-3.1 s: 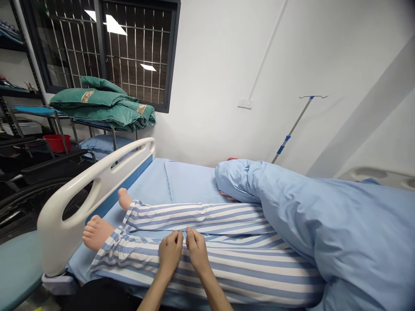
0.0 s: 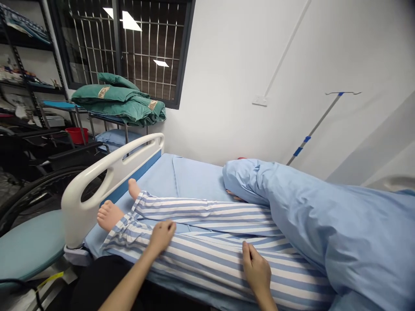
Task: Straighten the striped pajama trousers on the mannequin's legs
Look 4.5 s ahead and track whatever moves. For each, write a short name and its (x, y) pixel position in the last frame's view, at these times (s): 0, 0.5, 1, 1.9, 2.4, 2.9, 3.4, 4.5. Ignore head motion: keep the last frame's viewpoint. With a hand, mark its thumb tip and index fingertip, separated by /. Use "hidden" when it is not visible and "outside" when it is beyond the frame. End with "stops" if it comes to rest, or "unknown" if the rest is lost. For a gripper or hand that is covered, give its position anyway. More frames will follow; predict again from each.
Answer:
left hand: (172, 224)/(172, 232) (147, 222)/(150, 221) (153, 212)/(151, 221) (171, 218)/(170, 229) (192, 222)/(192, 233) (206, 228)/(204, 240) (226, 237)/(227, 249) (158, 223)/(158, 228)
right hand: (243, 245)/(243, 255) (149, 216)/(146, 227) (156, 211)/(152, 223) (176, 221)/(174, 234) (197, 225)/(194, 235) (214, 232)/(213, 245) (237, 242)/(234, 253) (248, 249)/(247, 258)

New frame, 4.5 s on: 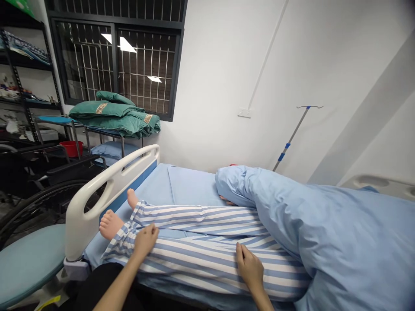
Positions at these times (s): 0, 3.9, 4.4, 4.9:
mannequin's right leg in striped pajamas: (200, 219) (197, 216) (219, 181) (209, 199)
left hand: (156, 228)/(157, 233) (121, 212)/(121, 210) (195, 142)/(180, 128) (150, 181)/(147, 169)
right hand: (238, 246)/(238, 255) (131, 198)/(135, 193) unknown

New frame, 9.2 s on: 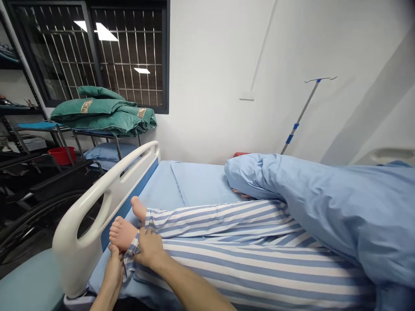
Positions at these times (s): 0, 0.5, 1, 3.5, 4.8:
mannequin's left leg in striped pajamas: (217, 268) (232, 248) (239, 209) (222, 272) (217, 270)
left hand: (115, 244)/(126, 239) (120, 205)/(125, 203) (182, 135)/(170, 123) (99, 285)/(99, 281) (177, 237)/(179, 232)
right hand: (135, 260)/(141, 233) (134, 229)/(143, 204) (175, 153)/(171, 132) (133, 262)/(140, 233) (194, 255)/(197, 245)

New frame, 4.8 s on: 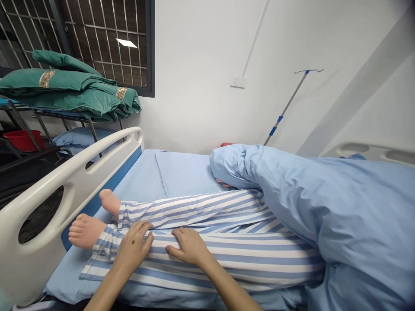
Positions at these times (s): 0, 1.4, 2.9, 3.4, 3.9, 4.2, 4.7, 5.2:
mannequin's right leg in striped pajamas: (195, 210) (195, 210) (195, 210) (195, 205) (204, 187) (219, 174) (219, 174) (204, 190)
left hand: (151, 232)/(154, 226) (153, 228)/(153, 230) (153, 220)/(158, 211) (141, 209)/(149, 199) unknown
right hand: (168, 248)/(174, 237) (189, 237)/(187, 237) (196, 225)/(194, 227) (196, 229)/(198, 232) (197, 196)/(196, 197) (211, 186)/(211, 181) (212, 189)/(209, 181) (194, 203)/(194, 204)

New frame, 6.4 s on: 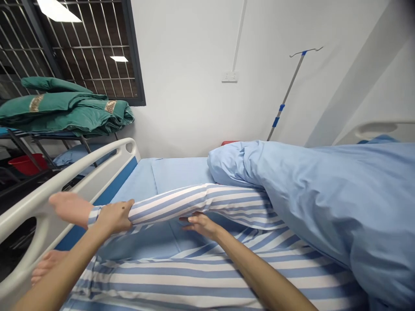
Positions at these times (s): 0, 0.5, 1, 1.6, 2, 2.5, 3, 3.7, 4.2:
mannequin's right leg in striped pajamas: (200, 199) (205, 192) (220, 177) (199, 198) (198, 202) (197, 202) (196, 211) (194, 216) (194, 216)
mannequin's left leg in striped pajamas: (198, 283) (198, 283) (198, 283) (198, 283) (198, 283) (198, 283) (198, 283) (194, 281) (197, 261)
left hand: (129, 221)/(134, 209) (137, 223)/(140, 208) (174, 222)/(171, 215) (131, 205)/(135, 196) (131, 203)/(137, 195) (134, 211)/(137, 202) (135, 215)/(140, 206) (103, 290)/(122, 267) (93, 266)/(118, 242)
right hand: (190, 221)/(184, 213) (195, 212)/(191, 207) (214, 197)/(207, 188) (190, 218)/(185, 209) (187, 223)/(183, 213) (187, 223)/(184, 216) (188, 238)/(188, 239) (187, 249)/(184, 236) unknown

